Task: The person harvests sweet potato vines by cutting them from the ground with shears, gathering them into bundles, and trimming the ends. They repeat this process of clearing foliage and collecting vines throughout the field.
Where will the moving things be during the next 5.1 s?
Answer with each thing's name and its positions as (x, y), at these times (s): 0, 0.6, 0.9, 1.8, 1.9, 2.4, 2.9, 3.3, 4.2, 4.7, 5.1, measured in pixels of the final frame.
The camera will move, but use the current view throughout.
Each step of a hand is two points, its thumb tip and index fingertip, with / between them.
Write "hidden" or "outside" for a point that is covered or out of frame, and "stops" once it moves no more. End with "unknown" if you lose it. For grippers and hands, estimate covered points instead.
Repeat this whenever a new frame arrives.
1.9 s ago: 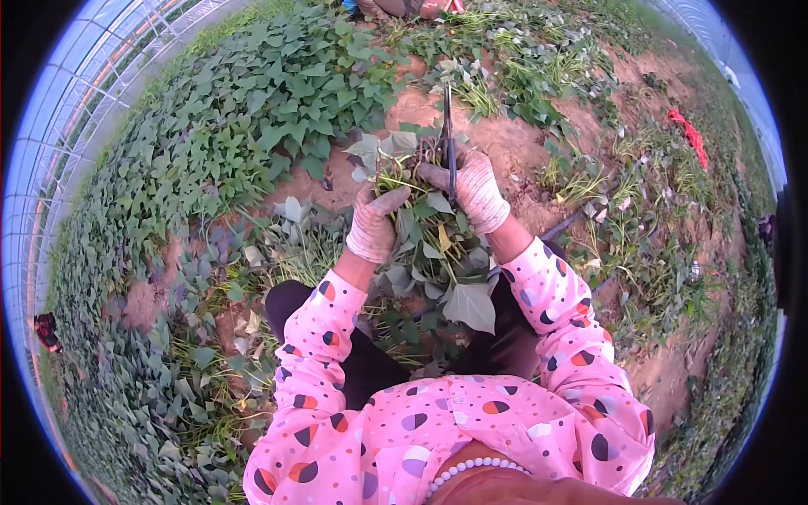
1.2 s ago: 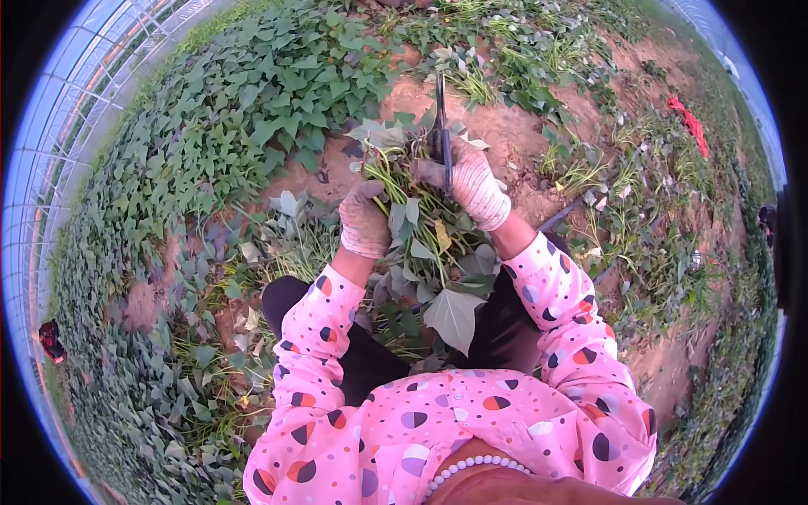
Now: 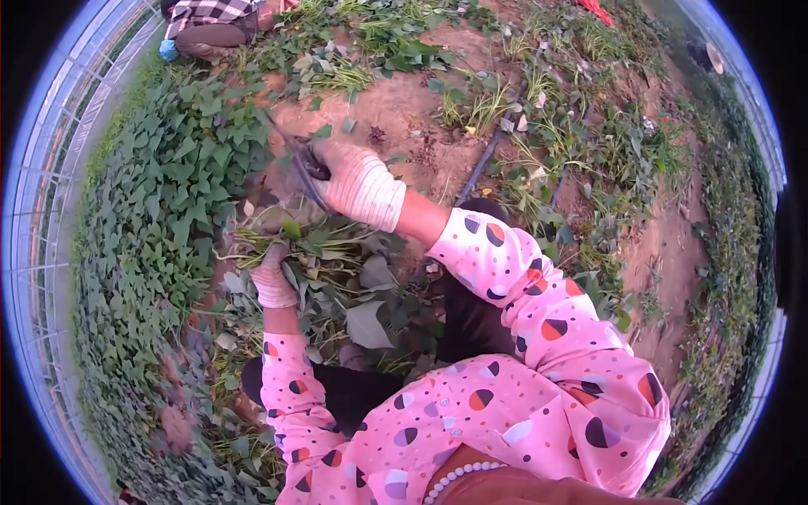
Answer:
black metal shears: (298, 162) (457, 77) (452, 86) (238, 222) (205, 276) (192, 406) (208, 378) (219, 399) (227, 403) (243, 413) (247, 398)
large bundle of sweet potato vines: (322, 259) (304, 182) (316, 192) (281, 339) stops
left hand: (282, 243)/(272, 226) (328, 224)/(331, 211) (349, 230)/(352, 223) (369, 436)/(362, 438) (386, 435)/(386, 438) (326, 433)/(313, 447) (399, 430)/(384, 429) (363, 467)/(359, 466) (407, 487)/(411, 488) (388, 496)/(377, 502) (417, 478)/(425, 477)
right hand: (298, 178)/(316, 165) (433, 84)/(417, 79) (431, 94)/(415, 88) (228, 254)/(224, 228) (208, 303)/(201, 275) (212, 413)/(201, 385) (220, 395)/(220, 384) (233, 415)/(232, 405) (238, 411)/(244, 402) (251, 419)/(254, 411) (262, 403)/(262, 396)

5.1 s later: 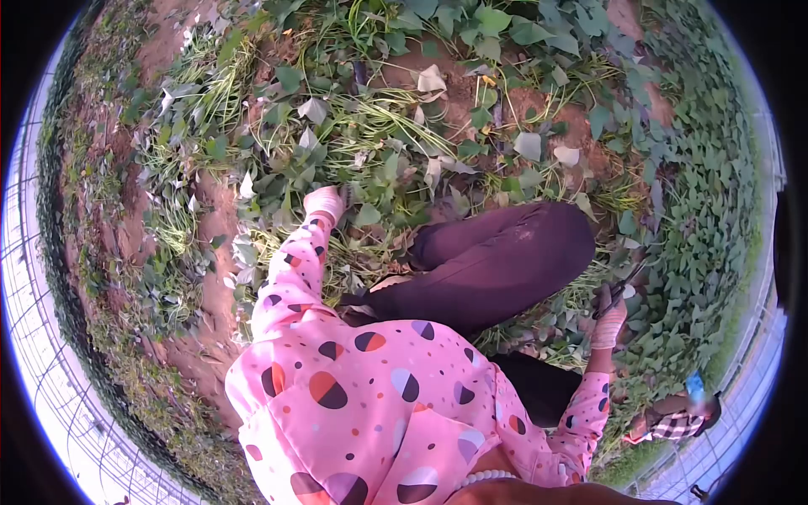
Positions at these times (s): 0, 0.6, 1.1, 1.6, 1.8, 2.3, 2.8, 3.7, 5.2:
black metal shears: (621, 287) (596, 278) hidden hidden hidden (496, 152) (385, 125) (389, 134) (547, 226)
small bundle of sweet potato vines: hidden hidden hidden hidden hidden (358, 144) (337, 141) (311, 148) (309, 108)
left hand: (346, 191)/(335, 193) (395, 178)/(393, 172) (361, 117)/(361, 118) (387, 142)/(380, 138) (384, 106)/(366, 118) (345, 133)/(351, 132) (336, 138)/(346, 136) (304, 162)/(311, 160) (293, 98)/(301, 98)
right hand: (605, 285)/(603, 283) (580, 279)/(578, 280) (562, 275)/(563, 278) (554, 274)/(555, 271) (547, 264)/(553, 259) (486, 160)/(492, 157) (363, 114)/(381, 139) (376, 124)/(398, 140) (543, 227)/(549, 233)

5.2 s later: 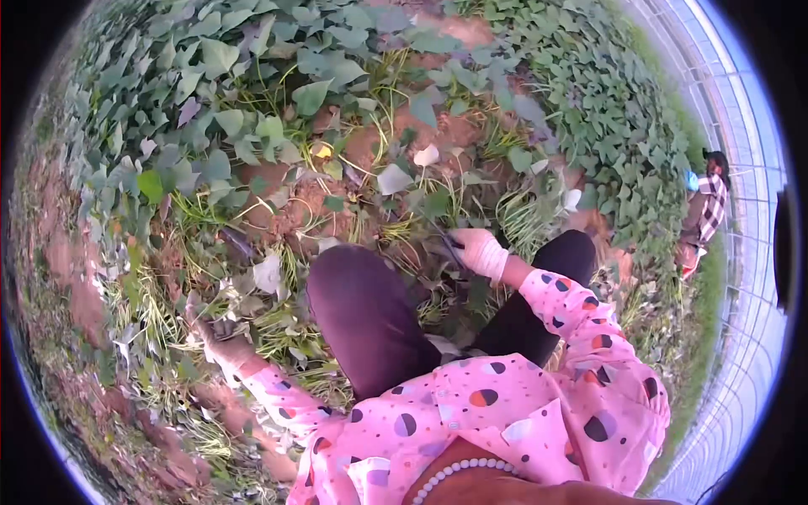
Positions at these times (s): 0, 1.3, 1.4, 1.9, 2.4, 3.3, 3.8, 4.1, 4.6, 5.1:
black metal shears: (448, 242) (379, 203) (380, 196) (417, 179) (487, 149) (675, 256) (644, 243) (622, 235) (582, 222) (473, 161)
small bundle of sweet potato vines: (212, 316) (243, 69) (239, 63) (245, 70) (442, 111) (455, 104) (407, 79) (370, 62) (293, 38) (288, 70)
left hand: (197, 319)/(201, 313) (272, 46)/(258, 49) (275, 46)/(252, 50) (286, 59)/(258, 60) (478, 136)/(467, 117) (486, 117)/(473, 90) unknown
right hand: (444, 248)/(455, 243) (389, 202)/(391, 202) (389, 202)/(390, 198) (377, 177)/(374, 174) (459, 164)/(458, 162) (661, 267)/(659, 263) unknown

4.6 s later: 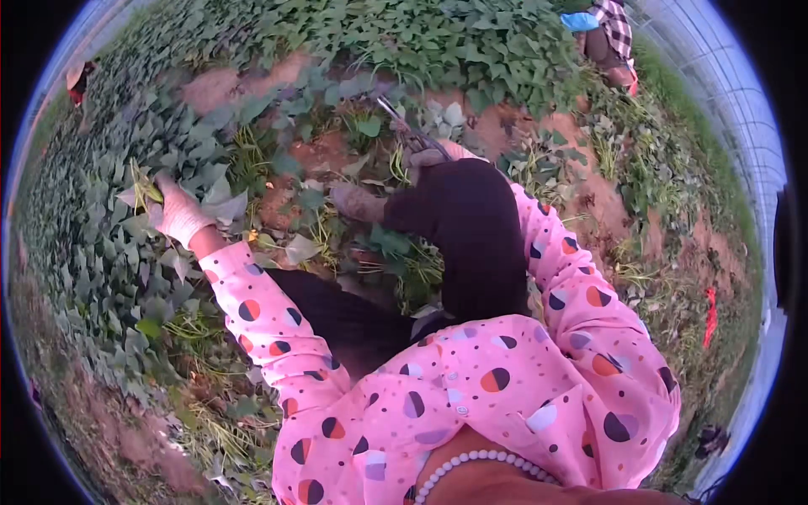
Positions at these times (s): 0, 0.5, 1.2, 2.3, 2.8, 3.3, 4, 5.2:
black metal shears: (410, 129) (328, 159) (285, 194) (288, 178) (268, 181) (261, 123) (275, 182) (269, 194)
small bundle of sweet potato vines: (146, 196) (167, 208) (200, 177) (198, 169) (199, 164) (248, 140) (282, 184) (288, 230)
left hand: (164, 174)/(165, 198) (168, 208)/(164, 199) (209, 181)/(207, 173) (208, 160)/(210, 169) (208, 158)/(211, 164) (265, 134)/(258, 133) (293, 182)/(292, 181) (280, 226)/(279, 227)
right hand: (407, 166)/(401, 167) (329, 159)/(339, 160) (281, 193)/(295, 194) (291, 177)/(294, 177) (280, 174)/(278, 174) (262, 131)/(266, 135) (274, 182)/(284, 181) (271, 191)/(279, 189)

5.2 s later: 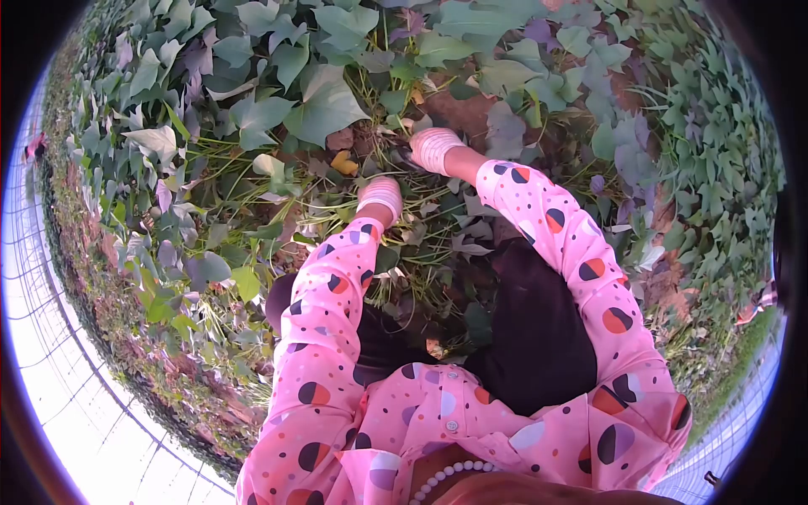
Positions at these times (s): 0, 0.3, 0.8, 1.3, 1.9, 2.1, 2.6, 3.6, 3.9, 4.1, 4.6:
black metal shears: (404, 151) (372, 141) (426, 130) (488, 198) (546, 128) (461, 132) (419, 129) (403, 115) (398, 111) (395, 108) (483, 123)
small bundle of sweet potato vines: (398, 215) (397, 213) (410, 203) (466, 244) (490, 251) (481, 247) (463, 226) (423, 195) (405, 188) (401, 189) (430, 200)
left hand: (391, 204)/(389, 196) (393, 203)/(389, 195) (399, 206)/(397, 185) (466, 263)/(471, 247) (476, 303)/(484, 281) (474, 286)/(478, 271) (466, 253)/(476, 248) (440, 215)/(450, 198) (424, 183)/(435, 181) (397, 170)/(407, 163) (425, 206)/(406, 173)
right hand: (410, 154)/(424, 152) (395, 141)/(395, 133) (433, 141)/(437, 129) (496, 240)/(489, 217) (541, 124)/(540, 132) (463, 148)/(475, 143) (431, 135)/(432, 128) (379, 109)/(376, 97) (392, 108)/(390, 103) (397, 108)/(397, 96) (472, 162)/(465, 161)

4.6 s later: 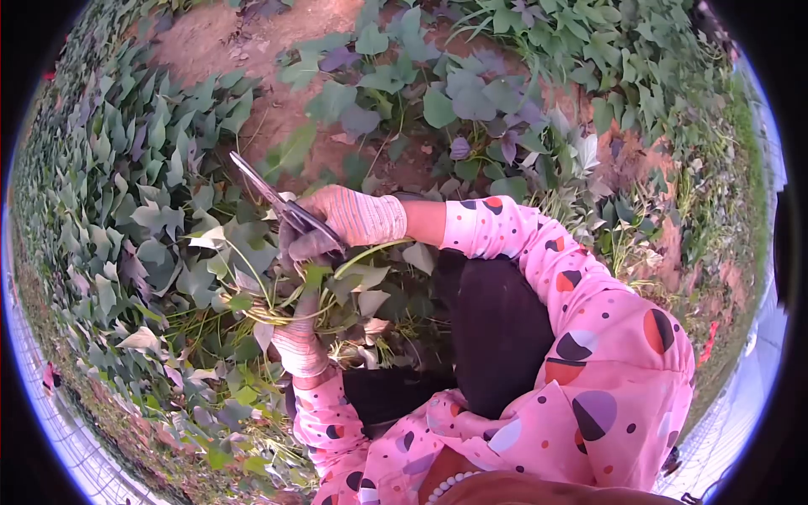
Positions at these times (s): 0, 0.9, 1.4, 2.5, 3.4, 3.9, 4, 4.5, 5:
black metal shears: (290, 212) (385, 154) hidden hidden hidden (409, 106) (407, 86) (409, 117) (398, 322)
small bundle of sweet potato vines: (303, 288) (358, 275) (374, 266) (377, 261) (374, 261) (373, 257) (371, 258) (336, 257) (337, 267)
leafy vine cutting: hidden hidden hidden hidden (358, 81) (364, 71) (363, 60) (369, 73) (388, 199)
left hand: (306, 294)/(287, 275) (370, 292)/(362, 277) (374, 307)/(387, 276) (380, 299)/(385, 269) (388, 298)/(383, 281) (376, 297)/(388, 269) (372, 303)/(389, 277) (359, 282)/(351, 257) (383, 297)/(363, 280)
right hand: (299, 247)/(301, 246) (399, 157)/(404, 157) (406, 159)/(409, 160) (398, 157)/(396, 157) (418, 139)/(417, 132) (401, 109)/(397, 115) (404, 87)/(396, 90) (401, 114)/(408, 106) (421, 340)/(422, 324)

